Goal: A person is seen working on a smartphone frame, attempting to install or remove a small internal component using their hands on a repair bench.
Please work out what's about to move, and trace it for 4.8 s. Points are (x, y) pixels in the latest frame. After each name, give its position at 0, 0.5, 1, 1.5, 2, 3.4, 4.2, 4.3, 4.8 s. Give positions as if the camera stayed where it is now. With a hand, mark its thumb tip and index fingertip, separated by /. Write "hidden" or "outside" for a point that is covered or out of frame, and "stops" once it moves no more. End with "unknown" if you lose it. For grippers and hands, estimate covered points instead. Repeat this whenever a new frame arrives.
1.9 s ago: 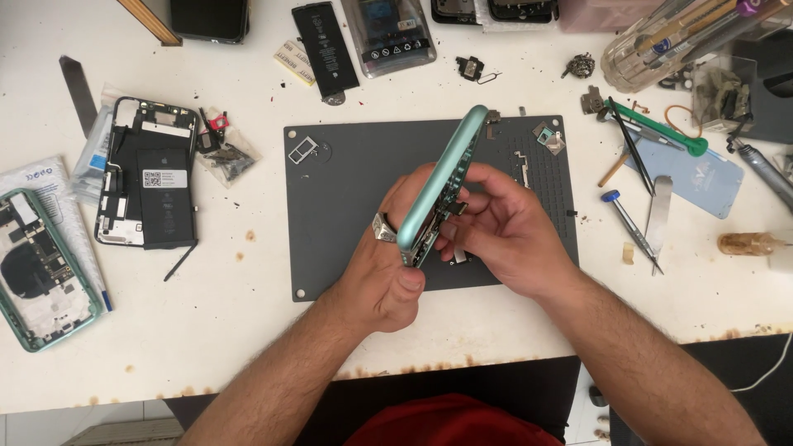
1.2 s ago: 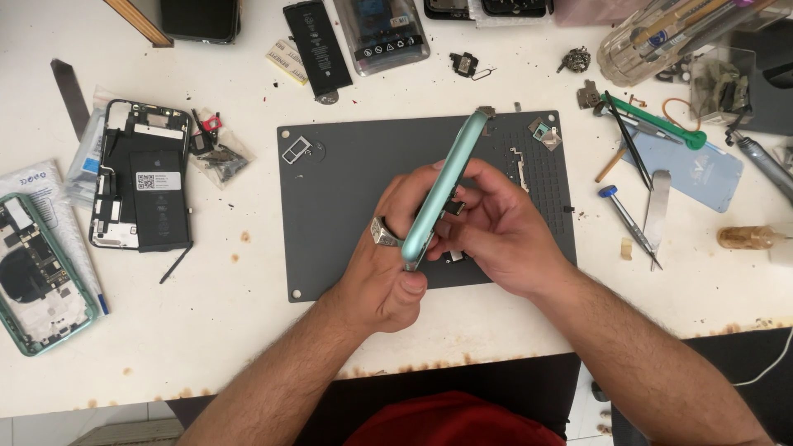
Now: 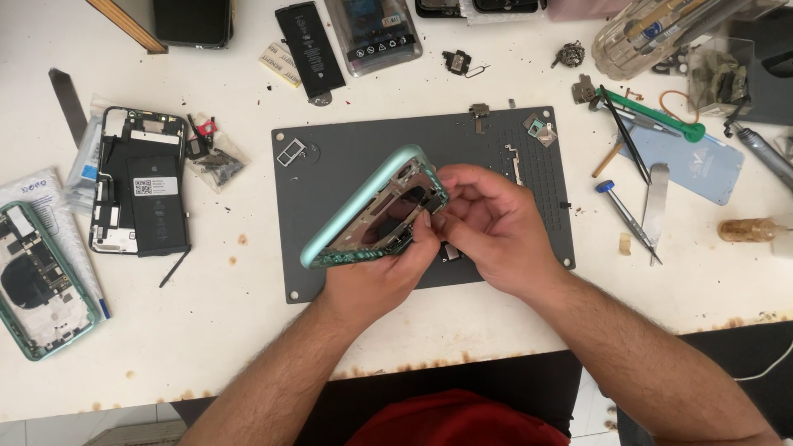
mint green phone back housing: (380, 213) (378, 221) (376, 223) (371, 217) (375, 218) (370, 222) (351, 192) (351, 187) (379, 245)
left hand: (426, 215)/(435, 190) (433, 215)/(438, 193) (420, 218)/(421, 173) (423, 216)/(421, 176) (429, 216)/(430, 186) (435, 210)/(434, 199) (423, 219)/(425, 181) (422, 217)/(432, 178) (455, 285)/(430, 168)
right hand: (440, 218)/(436, 181) (438, 222)/(435, 185) (439, 218)/(435, 187) (436, 219)/(433, 184) (438, 224)/(433, 188) (437, 219)/(429, 180) (439, 219)/(433, 179) (440, 216)/(435, 174) (465, 217)/(441, 176)

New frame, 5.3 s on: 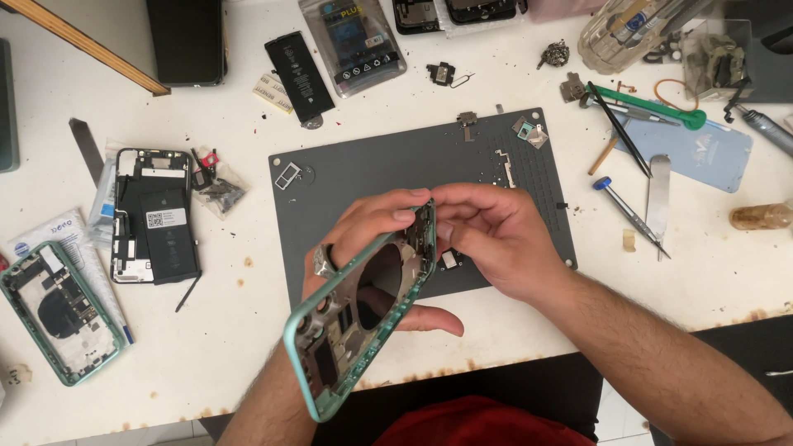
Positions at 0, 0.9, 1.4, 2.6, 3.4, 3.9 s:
mint green phone back housing: (364, 304) (381, 307) (381, 293) (387, 304) (383, 300) (385, 295)
left hand: (451, 336)/(423, 217) (465, 325)/(423, 218) (463, 321)/(417, 216) stops

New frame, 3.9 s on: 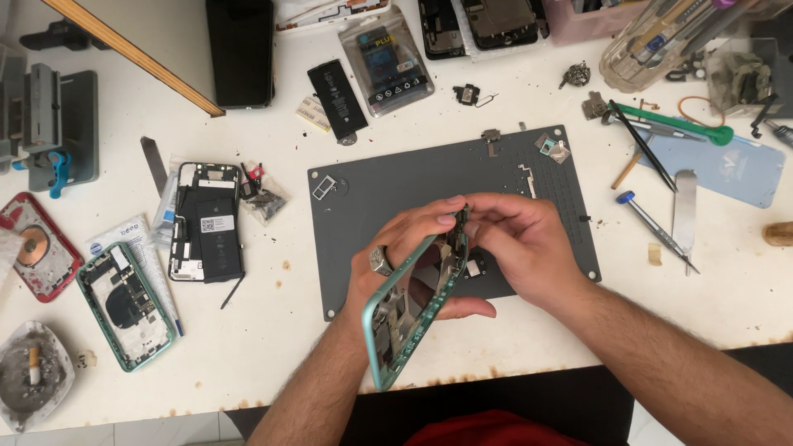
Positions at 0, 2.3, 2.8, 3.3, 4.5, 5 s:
mint green phone back housing: (414, 296) hidden hidden (382, 159) (412, 180) (462, 137)
right hand: (468, 225)/(452, 208) outside outside outside (451, 232)/(438, 196) (486, 203)/(472, 182)

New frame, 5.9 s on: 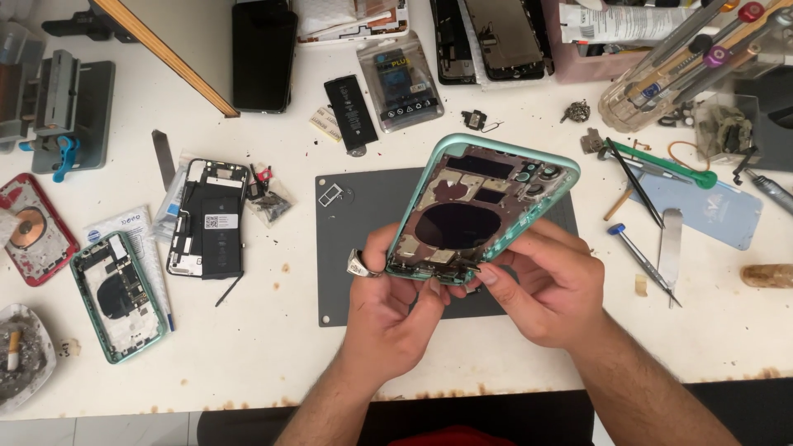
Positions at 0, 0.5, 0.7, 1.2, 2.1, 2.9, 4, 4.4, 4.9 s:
mint green phone back housing: (472, 211) (454, 178) (458, 185) (451, 183) (451, 192) (445, 198) (447, 198) (447, 193) (449, 202)
left hand: (443, 281)/(426, 230) (436, 261)/(416, 201) (428, 261)/(408, 201) (430, 266)/(399, 200) (428, 274)/(398, 206) (431, 268)/(400, 208) (432, 265)/(408, 220) (429, 270)/(404, 221) (429, 273)/(402, 225)
right hand: (482, 272)/(478, 239) (475, 246)/(496, 187) (470, 251)/(508, 193) (468, 252)/(504, 187) (465, 270)/(510, 206) (461, 272)/(499, 214) (463, 272)/(501, 213) (463, 271)/(503, 210) (464, 275)/(502, 217)

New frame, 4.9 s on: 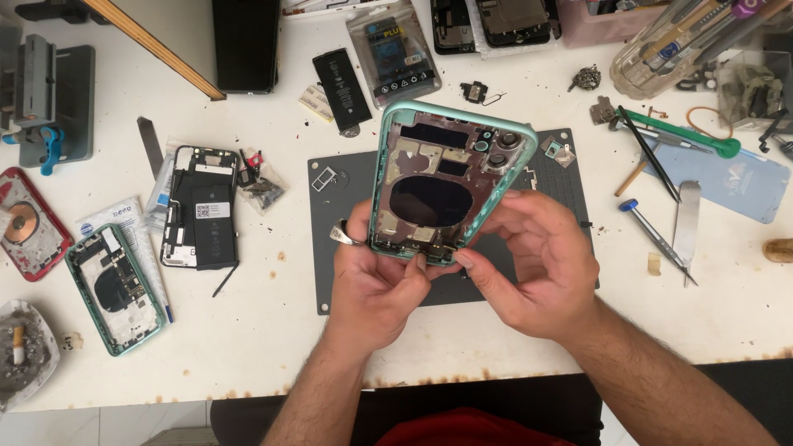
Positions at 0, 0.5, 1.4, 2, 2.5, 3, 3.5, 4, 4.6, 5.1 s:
mint green phone back housing: (446, 183) (448, 175) (456, 156) (467, 158) (466, 160) (465, 164) (467, 165) (472, 167) (464, 165) (447, 154)
left hand: (427, 260)/(398, 210) (430, 261)/(408, 203) (439, 259)/(404, 195) (438, 256)/(406, 194) (436, 256)/(402, 196) (436, 261)/(393, 193) (436, 262)/(396, 195) (438, 262)/(402, 202) (434, 257)/(394, 181) (427, 249)/(388, 178)
right hand: (464, 261)/(503, 198) (465, 253)/(506, 186) (446, 240)/(437, 204) (450, 241)/(442, 203) (446, 241)/(439, 204) (446, 251)/(442, 228) (447, 249)/(440, 224) (446, 245)/(442, 220) (448, 241)/(451, 213) (447, 228)/(460, 200)

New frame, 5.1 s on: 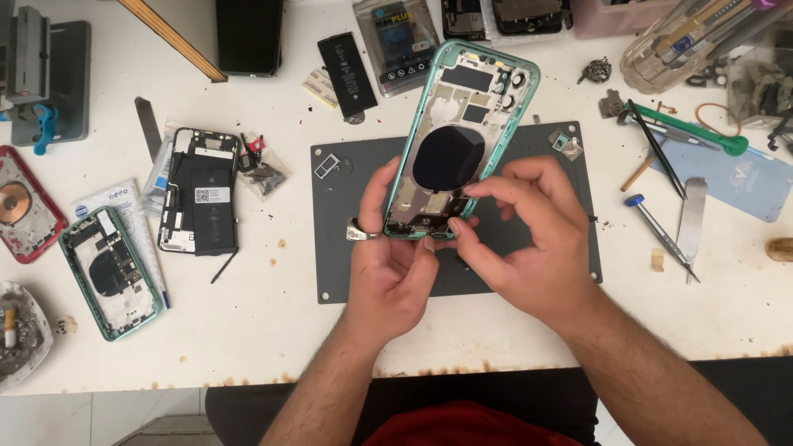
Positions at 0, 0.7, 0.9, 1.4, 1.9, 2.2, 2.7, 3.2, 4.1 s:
mint green phone back housing: (458, 141) (465, 149) (468, 151) (468, 162) (467, 172) (471, 160) (460, 143) (425, 114) (426, 140)
left hand: (435, 238)/(397, 164) (436, 238)/(405, 168) (437, 239)/(409, 170) (432, 246)/(397, 178) (427, 253)/(392, 185) (424, 257)/(395, 176) (423, 241)/(394, 162) (339, 95)/(466, 112) (361, 131)/(444, 116)
right hand: (456, 217)/(471, 188) (452, 222)/(464, 196) (453, 225)/(465, 202) (450, 238)/(463, 227) (460, 243)/(462, 232) (450, 236)/(465, 222) (482, 220)/(488, 160) (473, 166)/(454, 117) (448, 203)/(457, 193)

